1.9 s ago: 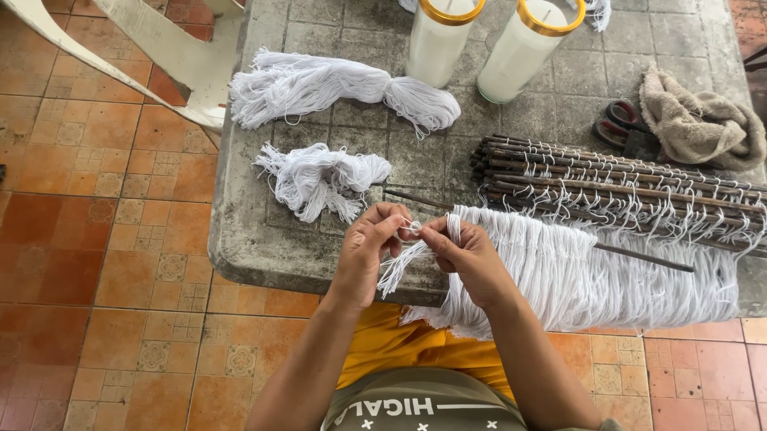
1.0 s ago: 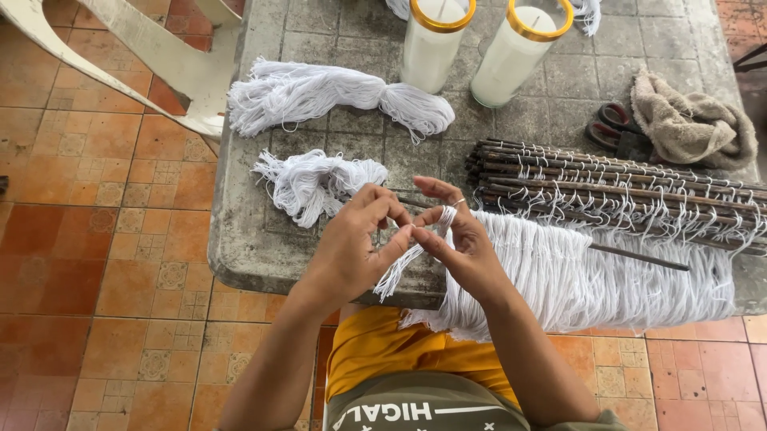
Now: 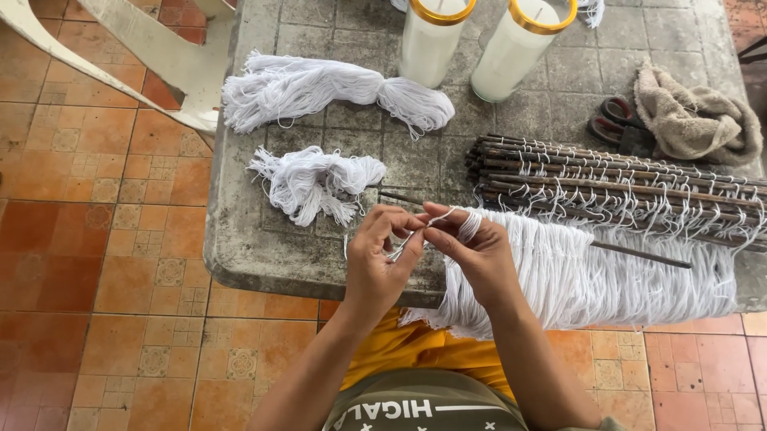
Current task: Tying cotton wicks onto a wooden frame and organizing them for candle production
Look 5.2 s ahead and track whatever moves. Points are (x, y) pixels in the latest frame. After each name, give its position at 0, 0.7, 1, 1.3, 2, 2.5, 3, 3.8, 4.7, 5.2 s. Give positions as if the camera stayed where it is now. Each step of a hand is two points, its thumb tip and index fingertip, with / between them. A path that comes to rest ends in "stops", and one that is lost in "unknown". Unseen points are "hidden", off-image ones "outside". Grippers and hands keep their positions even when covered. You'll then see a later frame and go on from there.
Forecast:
bunch of knotted white wicks: (465, 227) (469, 227) (465, 227) (461, 232) (460, 232) (459, 241) (440, 240) (466, 370) (433, 217) (435, 231)
white cotton wick strand: hidden hidden hidden hidden hidden hidden hidden (422, 318) (388, 224) (406, 245)
left hand: (421, 230)/(421, 231) (424, 234)/(427, 215) (418, 232)/(422, 233) (419, 232)/(422, 232) (443, 259)/(443, 262) (364, 207)/(361, 174) (347, 206)/(344, 185) (341, 177)/(348, 152) (384, 230)/(394, 223) (400, 233)/(414, 234)
right hand: (427, 236)/(429, 203) (432, 241)/(436, 194) (427, 248)/(431, 197) (421, 251)/(422, 203) (496, 196)/(447, 181) (556, 209)/(522, 220) (359, 228)/(372, 212) (467, 292)/(472, 281) (401, 236)/(407, 230) (405, 242)/(407, 246)

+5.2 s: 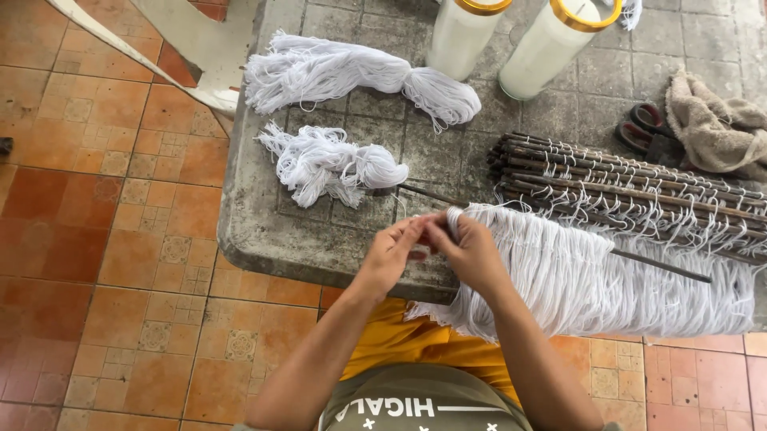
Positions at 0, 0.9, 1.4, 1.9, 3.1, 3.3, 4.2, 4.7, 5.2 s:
bunch of knotted white wicks: (455, 221) (464, 215) (465, 213) (471, 218) (452, 218) (451, 219) (518, 230) (444, 203) (464, 211)
white cotton wick strand: (425, 233) (429, 222) (432, 219) (426, 200) (423, 223) (423, 223) (384, 194) (403, 212) (433, 230)
left hand: (420, 220)/(434, 223) (427, 225)/(426, 238) (421, 225)/(417, 217) (416, 204)/(417, 204) (420, 225)/(417, 230) (419, 225)/(417, 230) (260, 176)/(267, 181) (398, 207)/(390, 209) (425, 236)/(443, 231)
right hand: (425, 230)/(426, 234) (440, 204)/(429, 201) (435, 206)/(429, 205) (440, 213)/(436, 214) (432, 212)/(425, 216) (435, 211)/(429, 214) (506, 212)/(508, 208) (404, 216)/(407, 212) (416, 222)/(420, 224)

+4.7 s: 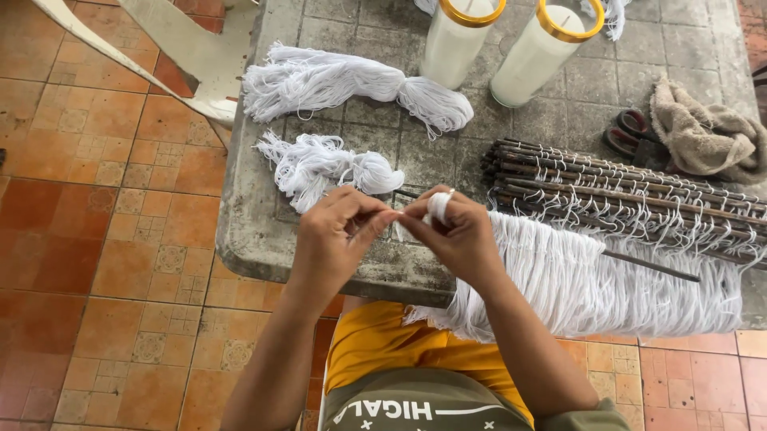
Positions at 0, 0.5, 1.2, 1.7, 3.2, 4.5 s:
bunch of knotted white wicks: (439, 210) (459, 217) (496, 205) (487, 209) (468, 214) (470, 224)
white cotton wick strand: (399, 219) (429, 237) (434, 227) (451, 211) (431, 218) hidden
left hand: (394, 214)/(387, 217) (421, 242)/(439, 237) (452, 251)/(448, 252) (443, 209)/(439, 214) (413, 202)/(417, 211) (445, 209)/(446, 202)
right hand: (400, 223)/(403, 219) (412, 229)/(416, 231) (454, 200)/(457, 197) (446, 212)/(452, 208) (445, 218)/(440, 222) (488, 197)/(458, 209)

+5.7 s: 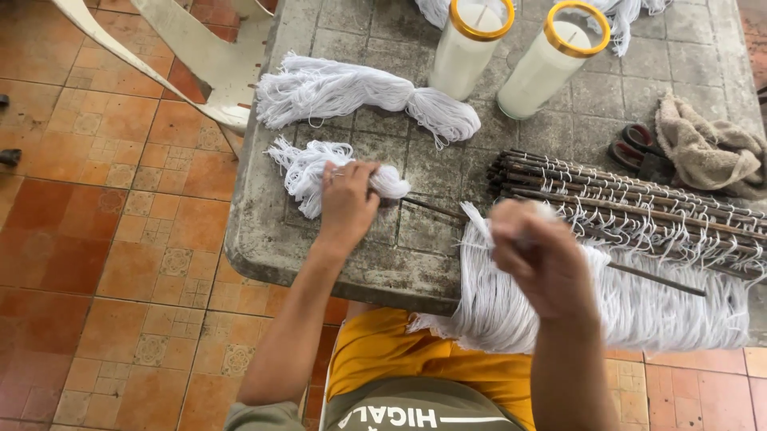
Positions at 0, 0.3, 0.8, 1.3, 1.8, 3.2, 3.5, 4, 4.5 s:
bunch of knotted white wicks: (482, 223) (474, 225) (476, 232) (462, 232) (452, 300) (445, 232) (471, 240) (441, 223) (439, 221)
white cotton wick strand: hidden hidden hidden (403, 227) (421, 300) (413, 226) (409, 211) (426, 221) (420, 230)
left hand: (374, 199)/(378, 163) (350, 197)/(365, 183) (373, 215)/(391, 201) (389, 213)/(400, 202) (398, 194)/(415, 181) (414, 230)/(426, 236) (409, 215)/(426, 227) (424, 240)/(423, 239) (417, 242)/(415, 256)
right hand: (542, 225)/(517, 237) (414, 229)/(412, 216) (406, 231)/(412, 224) (417, 252)/(420, 248) (485, 323)/(501, 324) (423, 244)/(431, 255) (424, 245)/(426, 258) (427, 222)/(416, 220) (422, 218)/(407, 218)

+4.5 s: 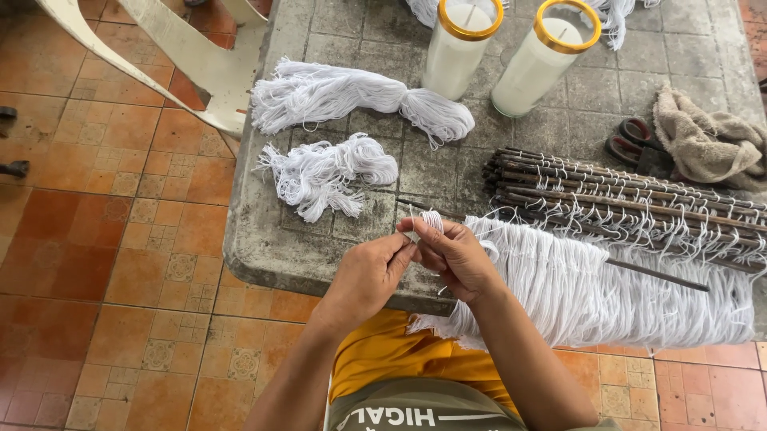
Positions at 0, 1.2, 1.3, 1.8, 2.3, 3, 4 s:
bunch of knotted white wicks: (433, 224) (430, 233) (431, 234) (448, 258) (454, 227) (512, 235) (462, 227)
white cotton wick strand: (413, 233) (412, 221) (413, 222) (413, 224) (411, 236) (459, 197) (407, 218)
left hand: (410, 246)/(410, 259) (411, 228)/(412, 227) (414, 230)/(413, 226) (401, 216)/(401, 211) (414, 222)/(421, 201) (375, 219)/(393, 238) (376, 206)/(379, 221)
right hand: (415, 221)/(402, 221) (410, 243)/(408, 241) (410, 247)/(410, 244) (457, 216)/(430, 217) (408, 241)/(408, 238) (542, 175)/(552, 198) (427, 234)/(434, 237)

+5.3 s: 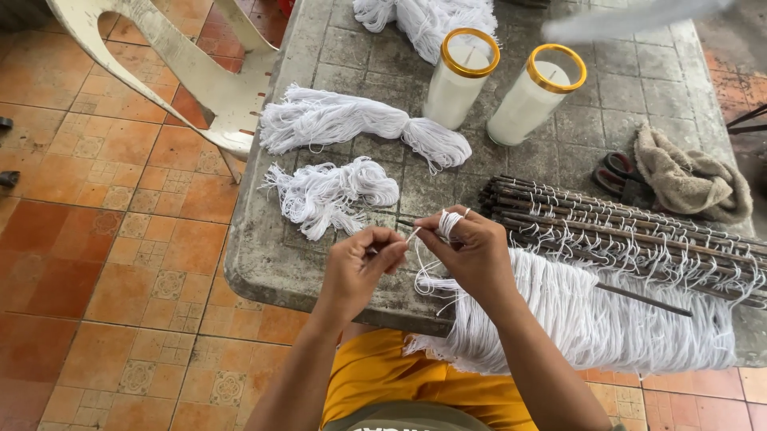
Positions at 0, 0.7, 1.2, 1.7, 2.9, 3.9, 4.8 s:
bunch of knotted white wicks: (447, 230) (484, 252) (480, 252) (465, 257) (468, 259) (460, 253) (499, 293)
white cotton wick strand: (413, 236) (424, 260) (423, 246) (447, 247) (435, 245) hidden hidden
left hand: (406, 251)/(406, 249) (442, 247)/(445, 240) (455, 287)/(450, 279) (440, 240)/(439, 243) (421, 237)/(427, 244) (452, 255)/(447, 247) (385, 201)/(375, 191)
right hand: (419, 233)/(417, 226) (450, 265)/(449, 259) (458, 235)/(459, 232) (448, 250)/(451, 250) (445, 245)/(444, 246) (485, 229)/(439, 221) (723, 332)/(727, 342)

